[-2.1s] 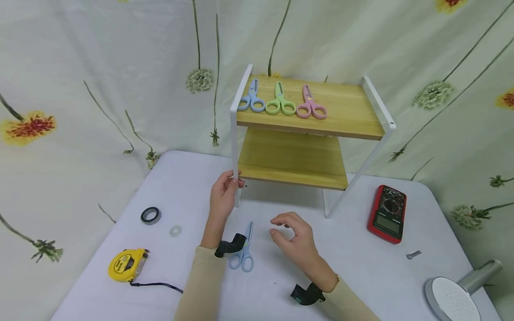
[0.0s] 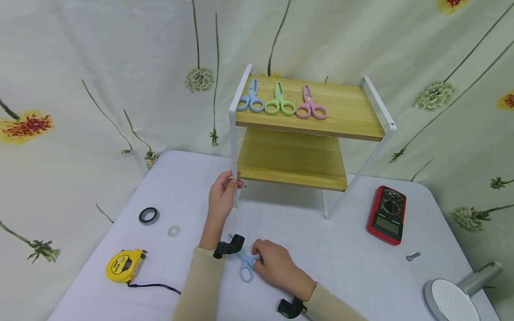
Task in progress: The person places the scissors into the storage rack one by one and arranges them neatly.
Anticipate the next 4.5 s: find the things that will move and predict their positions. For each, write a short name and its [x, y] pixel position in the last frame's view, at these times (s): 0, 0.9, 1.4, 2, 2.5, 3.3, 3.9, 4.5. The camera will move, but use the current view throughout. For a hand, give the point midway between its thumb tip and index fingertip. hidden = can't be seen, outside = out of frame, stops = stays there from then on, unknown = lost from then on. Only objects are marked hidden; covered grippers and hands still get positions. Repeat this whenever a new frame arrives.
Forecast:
light blue scissors: [245, 260] [253, 266] [255, 268] [258, 262] [294, 235] [350, 128] [348, 104] [342, 108]
right hand: [247, 257] [246, 259] [247, 269] [249, 271] [284, 240] [334, 140] [326, 110] [328, 115]

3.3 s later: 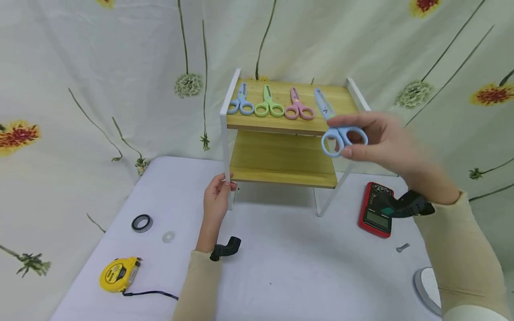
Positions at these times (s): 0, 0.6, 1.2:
light blue scissors: [335, 126] [333, 104] [328, 108]
right hand: [321, 138] [313, 111] [315, 115]

